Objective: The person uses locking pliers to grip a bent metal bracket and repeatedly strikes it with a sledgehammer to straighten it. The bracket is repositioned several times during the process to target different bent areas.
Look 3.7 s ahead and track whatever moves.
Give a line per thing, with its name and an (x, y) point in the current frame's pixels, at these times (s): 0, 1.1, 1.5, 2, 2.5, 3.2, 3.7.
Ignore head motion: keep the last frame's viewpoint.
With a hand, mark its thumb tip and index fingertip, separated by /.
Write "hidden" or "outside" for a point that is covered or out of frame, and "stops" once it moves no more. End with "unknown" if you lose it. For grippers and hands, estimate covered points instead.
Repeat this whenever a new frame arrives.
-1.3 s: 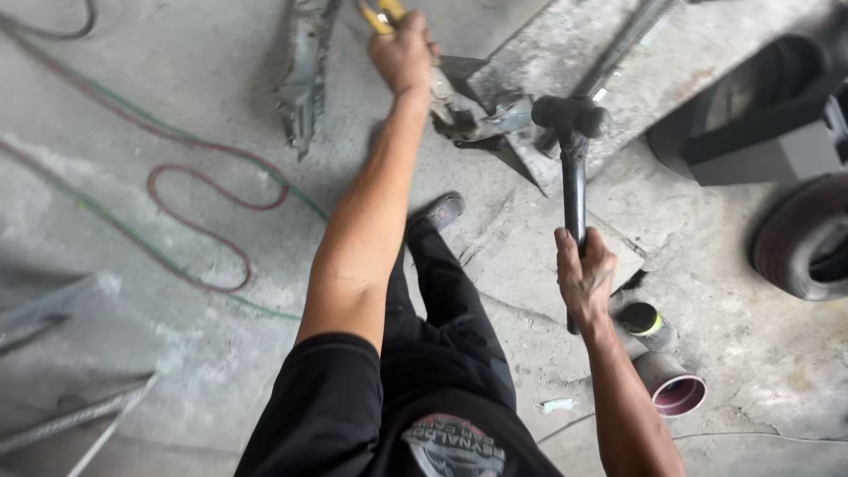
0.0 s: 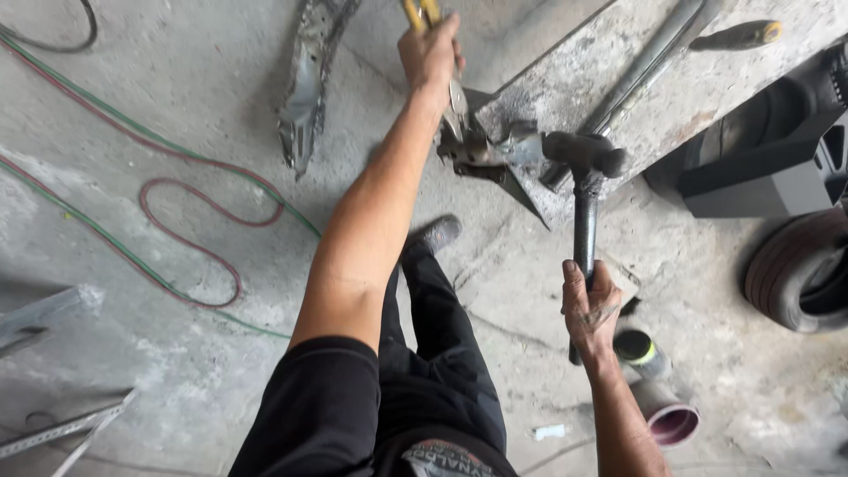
ball-peen hammer with metal handle: (584, 219) (538, 179) (594, 205) (521, 218) (516, 254) (525, 255) (531, 253)
yellow-handled locking pliers: (440, 64) outside (479, 19) (457, 25) (416, 21) (434, 174) (434, 190)
bent metal bracket: (493, 151) (480, 133) (481, 138) (468, 133) (482, 105) (505, 98) (495, 103)
left hand: (457, 9)/(456, 21) outside outside outside outside (442, 253)/(437, 149) (428, 215)/(442, 180)
right hand: (567, 264)/(573, 285) (543, 225)/(558, 238) (580, 273)/(583, 280) (518, 268)/(524, 283) (502, 278)/(498, 304) (511, 269)/(505, 291) (513, 269)/(509, 288)

